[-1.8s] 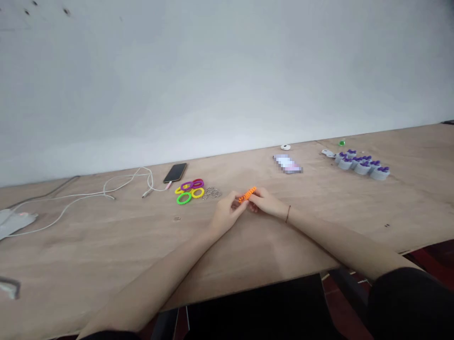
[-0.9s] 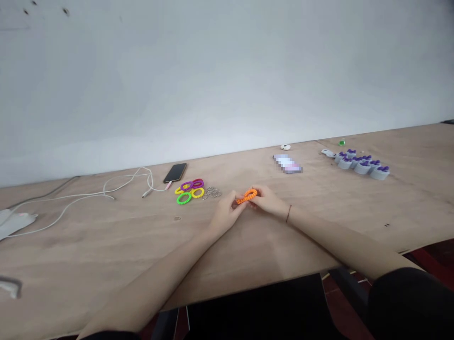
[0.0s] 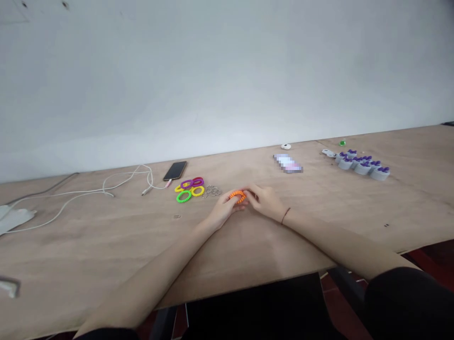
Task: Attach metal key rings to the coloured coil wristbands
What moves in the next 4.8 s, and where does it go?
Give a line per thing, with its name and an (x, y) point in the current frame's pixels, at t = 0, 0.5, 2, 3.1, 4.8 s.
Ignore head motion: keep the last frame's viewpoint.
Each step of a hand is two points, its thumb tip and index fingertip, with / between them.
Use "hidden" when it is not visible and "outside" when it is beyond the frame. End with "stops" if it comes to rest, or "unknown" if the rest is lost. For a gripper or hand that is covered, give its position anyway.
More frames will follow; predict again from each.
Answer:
orange coil wristband: (238, 196) (241, 197) (240, 197) hidden (194, 190)
metal key ring: (245, 194) (249, 193) (248, 190) (213, 188) hidden
right hand: (247, 194)/(241, 193) (249, 192)/(246, 194) (246, 190)/(244, 193) (216, 187)/(213, 189) (210, 186)/(210, 185)

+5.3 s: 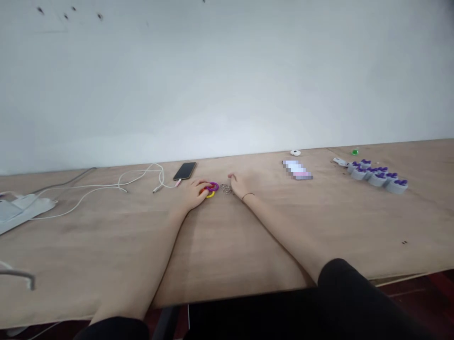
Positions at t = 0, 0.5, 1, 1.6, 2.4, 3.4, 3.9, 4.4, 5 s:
metal key ring: hidden hidden hidden hidden hidden hidden (232, 191) (239, 199) (245, 198)
left hand: (207, 189)/(212, 186) (244, 218)/(247, 202) (247, 217)/(250, 202) (246, 217)/(250, 202) (247, 218)/(250, 202) (249, 218)/(249, 206) (248, 217)/(248, 215) (238, 201)/(244, 196) (244, 201)/(250, 195)
right hand: (233, 177)/(227, 177) (251, 210)/(246, 195) (251, 213)/(244, 201) (251, 212)/(244, 201) (251, 212)/(244, 201) (251, 202)/(244, 202) (234, 194)/(236, 197) (244, 204)/(242, 204) (248, 203)/(248, 204)

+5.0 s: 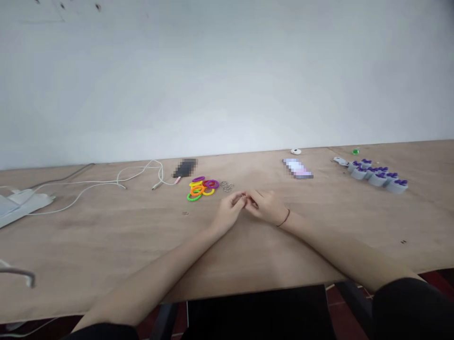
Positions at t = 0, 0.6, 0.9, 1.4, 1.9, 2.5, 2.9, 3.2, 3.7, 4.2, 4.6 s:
purple coil wristband: (211, 184) (211, 184) (211, 184) (210, 184) (209, 185) (256, 204) (259, 204) (257, 203) (253, 204) stops
metal key ring: (245, 195) (243, 199) (246, 195) (215, 181) (200, 180) (239, 197) (241, 200) (241, 201) (243, 204) (246, 205) (244, 201)
left hand: (245, 198)/(250, 193) (242, 202)/(250, 200) (247, 198)/(251, 192) (215, 183)/(218, 180) (200, 180)/(203, 179) (239, 202)/(241, 191) (239, 207)/(242, 196) (240, 208)/(242, 198) (244, 212)/(246, 203) (246, 211)/(249, 204) (245, 202)/(247, 205)
right hand: (248, 201)/(248, 202) (246, 206)/(247, 208) (248, 200)/(250, 204) (236, 197)/(233, 195) (213, 190)/(212, 188) (250, 207)/(253, 201) (254, 208)/(257, 206) (253, 207)/(254, 205) (250, 207)/(245, 204) (253, 211)/(251, 209) (252, 211)/(252, 210)

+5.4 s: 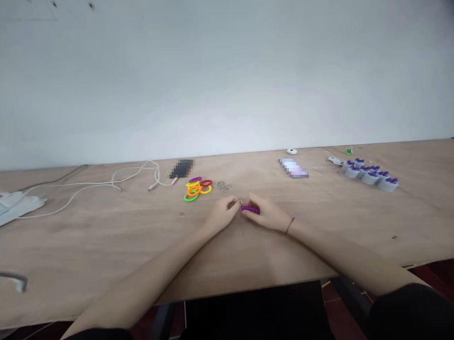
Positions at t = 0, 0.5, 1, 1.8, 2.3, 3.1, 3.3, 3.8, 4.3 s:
left hand: (239, 202)/(241, 207) (237, 200)/(238, 201) (239, 199)/(241, 198) (241, 199)/(244, 199) (241, 199)/(245, 199) (241, 199)/(243, 197) (240, 197)/(241, 195) (241, 200)/(242, 198) (246, 206)/(248, 199)
right hand: (246, 211)/(246, 209) (248, 204)/(244, 200) (246, 207)/(243, 206) (248, 202)/(244, 200) (248, 201)/(243, 199) (250, 199)/(250, 200) (251, 199)/(251, 198) (248, 200)/(245, 199) (249, 198)/(244, 197)

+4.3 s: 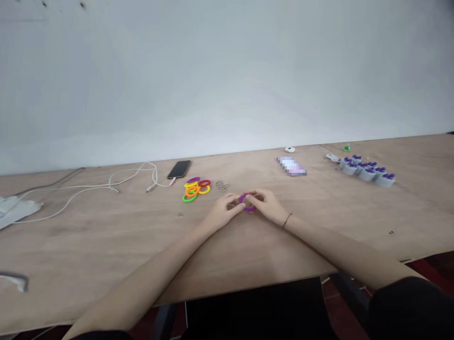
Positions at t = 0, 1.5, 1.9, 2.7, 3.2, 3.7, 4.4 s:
purple coil wristband: (248, 201) hidden (255, 174) stops
metal key ring: hidden hidden (226, 186) (235, 184) (237, 196) stops
left hand: (245, 206)/(246, 198) (235, 208)/(241, 204) (236, 211)/(241, 207) (236, 211)/(241, 207) (237, 199)/(239, 190) (238, 202)/(241, 194) (240, 200)/(241, 196)
right hand: (247, 197)/(242, 197) (250, 182)/(248, 177) (230, 188)/(225, 186) (236, 185)/(235, 188) (240, 199)/(235, 202) (242, 200)/(237, 204) (244, 202)/(241, 203)

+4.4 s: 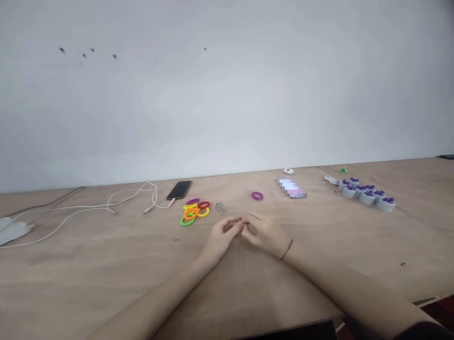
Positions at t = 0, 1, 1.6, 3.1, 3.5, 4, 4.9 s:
yellow coil wristband: (203, 212) (203, 212) (203, 212) (245, 224) stops
metal key ring: (243, 221) (238, 222) (235, 217) (235, 225) stops
left hand: (242, 224)/(244, 219) (240, 224)/(244, 224) (235, 219)/(237, 214) (234, 235)/(238, 224) (235, 236)/(239, 225) (236, 235)/(239, 226) (238, 226)/(237, 229)

